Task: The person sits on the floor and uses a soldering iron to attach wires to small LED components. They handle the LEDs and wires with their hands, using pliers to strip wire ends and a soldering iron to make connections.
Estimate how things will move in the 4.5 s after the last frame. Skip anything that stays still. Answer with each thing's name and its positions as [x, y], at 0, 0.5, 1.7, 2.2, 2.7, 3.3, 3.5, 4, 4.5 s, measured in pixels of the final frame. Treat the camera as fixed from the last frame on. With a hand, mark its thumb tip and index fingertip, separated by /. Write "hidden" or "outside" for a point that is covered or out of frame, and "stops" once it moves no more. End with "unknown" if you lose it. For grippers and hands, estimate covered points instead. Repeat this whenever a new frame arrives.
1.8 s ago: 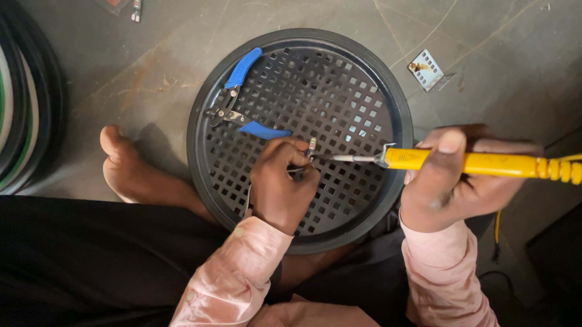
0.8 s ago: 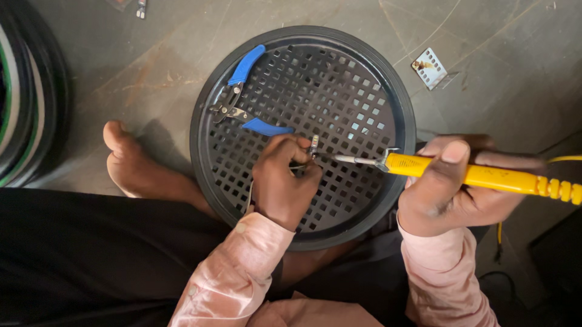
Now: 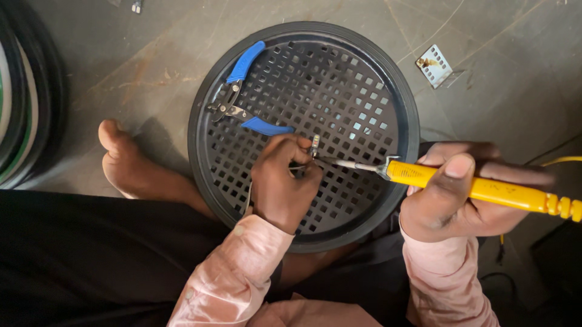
yellow soldering iron: [452, 183] [449, 182] [517, 141] [536, 120] [402, 145] [358, 155] stops
white wire with small LED: [314, 151] [313, 150] [313, 147] [316, 152] [313, 164] [312, 188] [312, 192] [308, 205] [315, 208]
left hand: [310, 165]/[304, 161] [310, 165]/[303, 162] [310, 162]/[304, 159] [314, 164]/[307, 161] [310, 172]/[304, 172] [311, 183]/[301, 184] [310, 184]/[300, 186] [292, 203]/[301, 193] [294, 206]/[308, 208]
right hand: [457, 154]/[480, 168] [455, 154]/[476, 168] [520, 145]/[506, 143] outside/[569, 119] [373, 173]/[367, 165] [330, 196]/[320, 193] [334, 199]/[322, 196] [336, 202]/[327, 196] [340, 203]/[331, 196]

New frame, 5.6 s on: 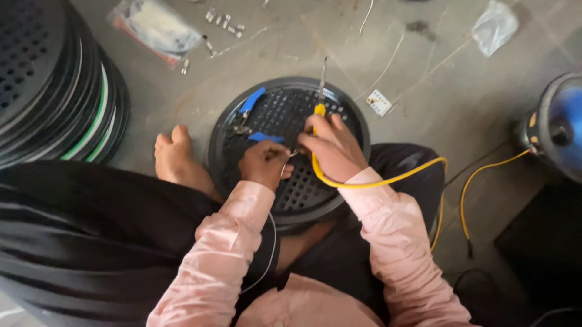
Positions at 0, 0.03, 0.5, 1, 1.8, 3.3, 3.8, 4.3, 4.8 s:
yellow soldering iron: [320, 114] [319, 113] [321, 97] [298, 21] [441, 42] [395, 42] [399, 44] [403, 61] [400, 57]
right hand: [310, 150]/[303, 146] [309, 150]/[303, 146] [313, 128]/[296, 113] [278, 53]/[280, 46] [412, 57]/[416, 56] [409, 20]/[405, 37] [420, 19]/[412, 43] [427, 37]/[416, 58] [423, 32]/[413, 56]

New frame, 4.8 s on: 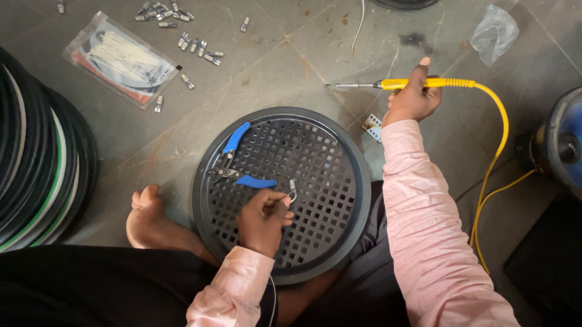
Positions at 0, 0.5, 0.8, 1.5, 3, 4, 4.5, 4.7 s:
yellow soldering iron: [402, 84] [402, 85] [397, 88] [394, 93] [417, 131] [453, 133] [374, 156] [339, 159]
white wire with small LED: [294, 193] [294, 193] [292, 192] [293, 191] [295, 192] [288, 178] [292, 184] [292, 192]
right hand: [427, 59]/[416, 82] [426, 59]/[416, 84] [422, 65]/[412, 87] [418, 74]/[409, 90] [460, 124]/[427, 128] [474, 175]/[462, 179] [358, 175]/[359, 176] [311, 186]/[312, 176]

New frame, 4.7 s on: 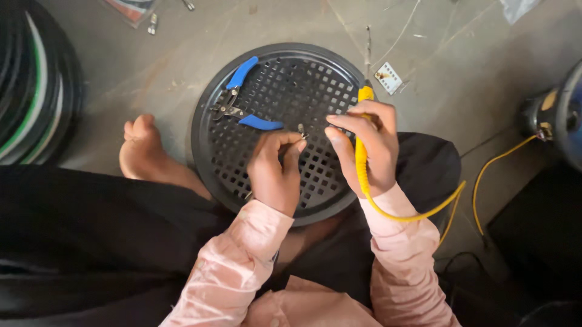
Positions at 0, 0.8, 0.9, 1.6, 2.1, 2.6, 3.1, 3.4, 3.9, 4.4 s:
yellow soldering iron: [366, 100] [371, 111] [377, 110] [336, 106] [343, 98] [407, 86] [446, 107] [422, 128] [403, 133] [381, 138]
white wire with small LED: [303, 135] [309, 148] [301, 146] [307, 145] [306, 140] [304, 133] stops
left hand: [299, 143]/[296, 139] [303, 157]/[302, 153] [301, 156]/[299, 153] [300, 149]/[297, 145] [299, 151]/[301, 134] [298, 146]/[292, 143] stops
right hand: [328, 129]/[333, 116] [333, 138]/[339, 124] [339, 137]/[343, 125] [331, 143]/[321, 137] [330, 139]/[316, 124] [383, 111]/[385, 103] [417, 124]/[412, 125] [432, 121]/[422, 127] [437, 122]/[427, 133] [398, 137]/[397, 137]

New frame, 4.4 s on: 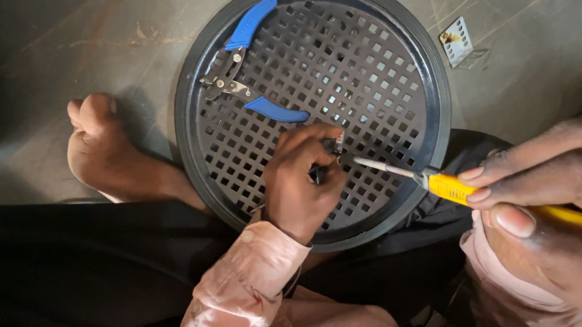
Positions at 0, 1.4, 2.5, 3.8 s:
yellow soldering iron: [464, 193] [441, 189] [440, 182] [433, 186]
right hand: [499, 207]/[490, 198] [437, 194]/[450, 191] [422, 184]/[428, 188] [425, 187]/[447, 194]

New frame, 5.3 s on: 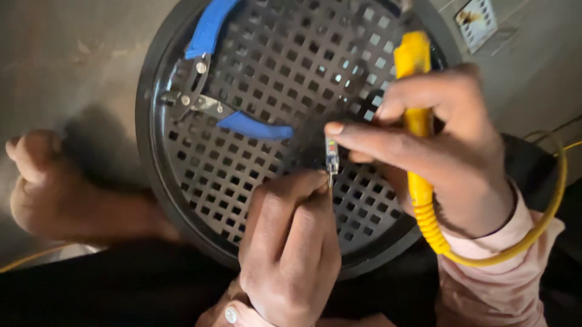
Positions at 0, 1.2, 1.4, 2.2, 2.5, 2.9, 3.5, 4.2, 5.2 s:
yellow soldering iron: [416, 91] [434, 115] [439, 108] outside outside stops
white wire with small LED: [332, 166] [345, 184] [344, 185] [314, 151] [323, 150] [321, 155] [301, 168] [287, 170] [314, 171]
left hand: [318, 186]/[322, 192] [329, 207]/[306, 179] [329, 205]/[307, 179] [306, 172]/[293, 151] [308, 178]/[293, 165] [302, 190]/[295, 183] [289, 203]/[289, 198] [252, 198]/[259, 192] [301, 173]/[306, 170]
right hand: [354, 147]/[345, 130] [366, 161]/[364, 155] [366, 158]/[366, 153] outside [552, 41]/[519, 46] [495, 61]/[495, 70] [461, 93]/[465, 95] [317, 173]/[314, 160] [334, 160]/[332, 156]

